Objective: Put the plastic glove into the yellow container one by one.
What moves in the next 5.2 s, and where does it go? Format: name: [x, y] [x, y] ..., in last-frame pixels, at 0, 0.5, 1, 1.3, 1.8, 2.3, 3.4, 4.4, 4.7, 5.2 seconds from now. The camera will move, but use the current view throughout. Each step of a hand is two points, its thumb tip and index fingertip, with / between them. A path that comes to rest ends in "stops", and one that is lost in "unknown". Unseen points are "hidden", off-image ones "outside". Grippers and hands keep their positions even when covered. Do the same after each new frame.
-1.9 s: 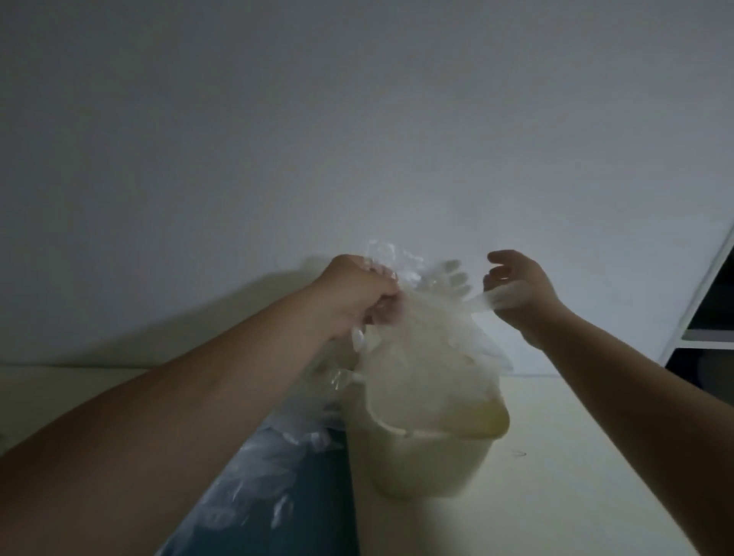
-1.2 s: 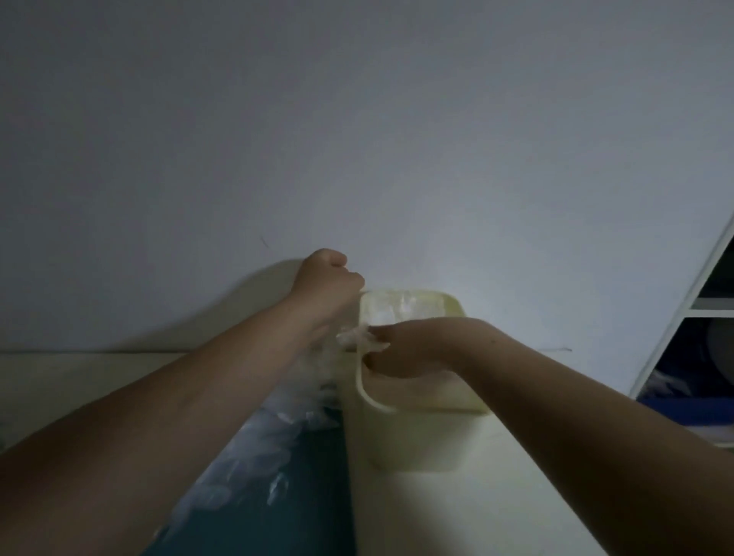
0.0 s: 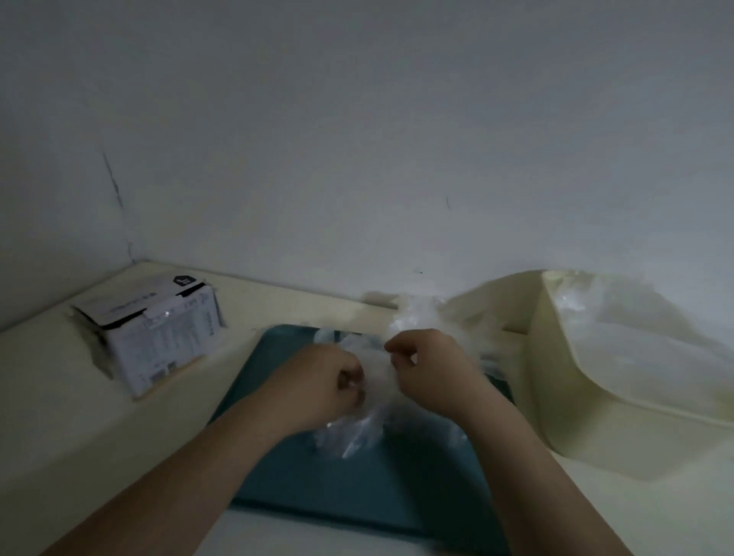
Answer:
clear plastic glove: [374, 390] [362, 360] [386, 327] [347, 286] [384, 370] [421, 405] [401, 387] [390, 380] [381, 362] [461, 293]
left hand: [359, 394]/[358, 399] [380, 312]/[364, 337] [373, 310]/[374, 306] [288, 254]/[295, 259] [332, 269]/[359, 301] [348, 403]/[349, 388] [357, 320]/[360, 316] [339, 301]/[345, 306] [293, 270]/[295, 270] [342, 213]/[342, 220]
right hand: [396, 358]/[382, 345] [374, 350]/[364, 309] [409, 300]/[402, 324] [440, 300]/[426, 306] [379, 326]/[372, 331] [400, 338]/[402, 346] [398, 325]/[412, 342] [392, 357]/[408, 374] [407, 343]/[420, 364] [512, 211]/[507, 245]

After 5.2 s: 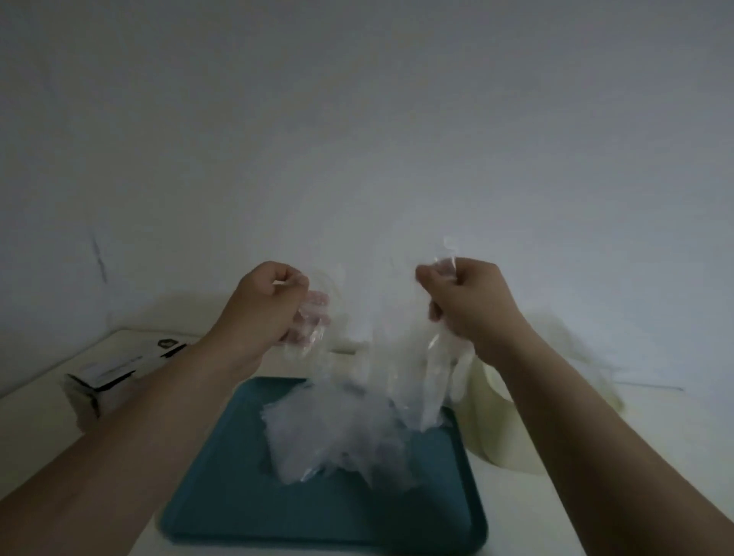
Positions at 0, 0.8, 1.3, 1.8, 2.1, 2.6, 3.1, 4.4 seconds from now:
clear plastic glove: [390, 332] [541, 323] [555, 373] [522, 361] [530, 391] hidden hidden hidden
clear plastic glove: hidden hidden hidden hidden hidden [346, 436] [347, 400] [358, 410]
left hand: [303, 279]/[304, 284] [498, 250]/[496, 255] [513, 326]/[514, 311] [499, 354]/[480, 314] [439, 359]/[431, 335] [349, 417]/[342, 411] [348, 375]/[336, 355] [316, 357]/[322, 381]
right hand: [426, 270]/[427, 294] [554, 293]/[570, 279] [538, 339]/[520, 319] [487, 387]/[491, 376] [490, 351]/[485, 340] [367, 388]/[363, 392] [363, 372]/[373, 376] [371, 361]/[375, 379]

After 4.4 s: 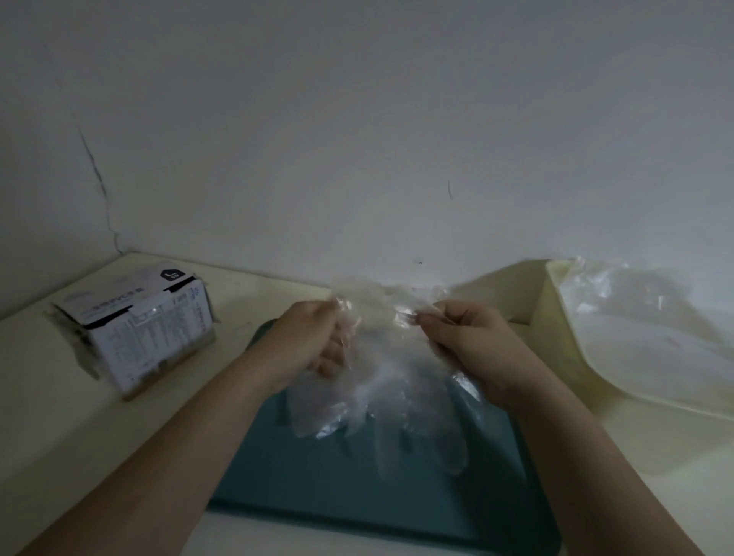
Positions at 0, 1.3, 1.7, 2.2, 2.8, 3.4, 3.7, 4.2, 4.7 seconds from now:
clear plastic glove: [396, 373] [375, 360] [387, 357] [396, 311] [608, 258] [658, 318] [633, 323] [627, 317] [647, 340]
left hand: [347, 305]/[352, 332] [362, 297]/[380, 318] [360, 284]/[383, 294] [360, 275]/[360, 268] [604, 129]/[636, 137] [619, 296]/[611, 286] [592, 257]/[565, 230] [572, 300]/[568, 292] [602, 291]/[592, 308]
right hand: [416, 316]/[420, 338] [408, 329]/[411, 340] [424, 308]/[417, 324] [489, 236]/[468, 250] [670, 273]/[711, 303] outside [611, 314]/[604, 270] [631, 303]/[619, 270] [597, 321]/[578, 283]

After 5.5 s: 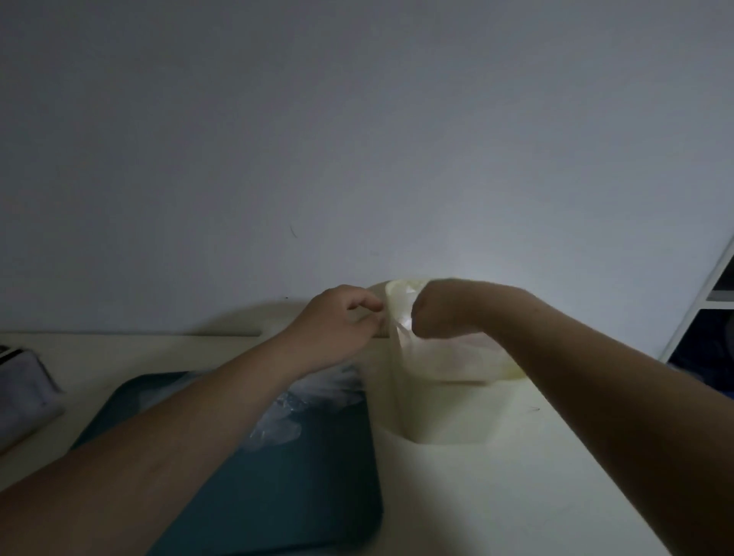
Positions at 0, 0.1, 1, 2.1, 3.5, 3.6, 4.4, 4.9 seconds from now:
clear plastic glove: hidden hidden [233, 408] [245, 350] [184, 408] [192, 402] [226, 363] [221, 412]
left hand: [379, 312]/[387, 305] [359, 324]/[367, 319] [198, 425]/[208, 391] [187, 333]/[187, 341] [164, 372]/[192, 373] [177, 368]/[178, 363] [127, 296]/[146, 298] [194, 340]/[208, 342]
right hand: [418, 326]/[422, 332] [412, 306]/[405, 305] [281, 377]/[282, 386] [267, 315]/[257, 336] [192, 368]/[198, 372] [201, 379]/[198, 378] [292, 334]/[290, 349] [235, 354]/[230, 371]

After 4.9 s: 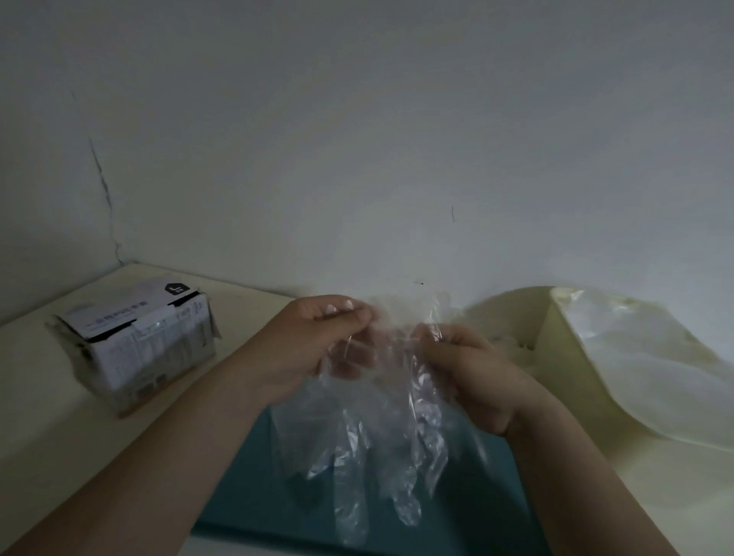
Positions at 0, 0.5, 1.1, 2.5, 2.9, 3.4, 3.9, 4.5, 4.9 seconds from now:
clear plastic glove: [390, 401] [402, 394] [544, 327] [659, 399] [625, 378] hidden hidden hidden hidden
clear plastic glove: hidden hidden hidden hidden hidden [342, 391] [335, 406] [409, 342] [372, 361]
left hand: [369, 319]/[379, 323] [380, 347]/[376, 347] [448, 312]/[441, 323] [627, 381]/[624, 379] [542, 374]/[550, 377] [345, 432]/[336, 435] [362, 345]/[368, 335] [386, 387]/[380, 299] [362, 303]/[369, 301]
right hand: [405, 342]/[401, 360] [421, 316]/[401, 335] [608, 224]/[575, 244] [642, 383]/[610, 354] [600, 394]/[613, 380] [430, 369]/[423, 375] [349, 400]/[348, 343] [424, 338]/[429, 353] [395, 347]/[403, 369]

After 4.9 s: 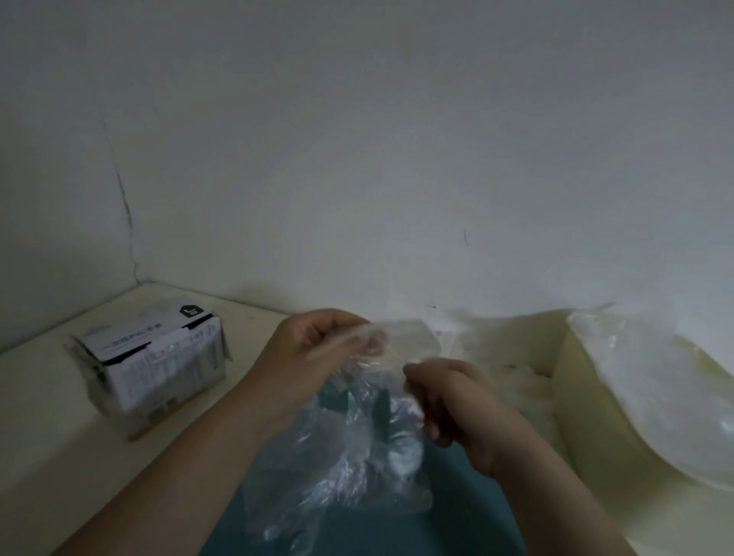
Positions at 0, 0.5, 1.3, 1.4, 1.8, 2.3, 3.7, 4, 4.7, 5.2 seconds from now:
clear plastic glove: [384, 390] [347, 371] [424, 464] [416, 474] [435, 507] [398, 459] [464, 427] [466, 445] [486, 465] [486, 397]
clear plastic glove: [321, 476] [321, 476] [321, 476] [300, 483] [325, 417] [332, 409] outside outside outside [505, 448]
left hand: [375, 330]/[382, 328] [341, 351]/[345, 346] [312, 418]/[314, 390] [310, 438]/[314, 394] [339, 367]/[322, 360] [360, 366]/[362, 331] [384, 376]/[387, 375] [434, 362]/[424, 349] [467, 348]/[455, 307] [406, 429]/[399, 411]
right hand: [408, 375]/[416, 398] [426, 326]/[412, 332] [424, 396]/[416, 395] [408, 406]/[411, 409] [417, 457]/[409, 458] [382, 397]/[389, 406] [429, 331]/[440, 356] [450, 367]/[437, 363] [471, 356]/[465, 381] [524, 322]/[497, 323]

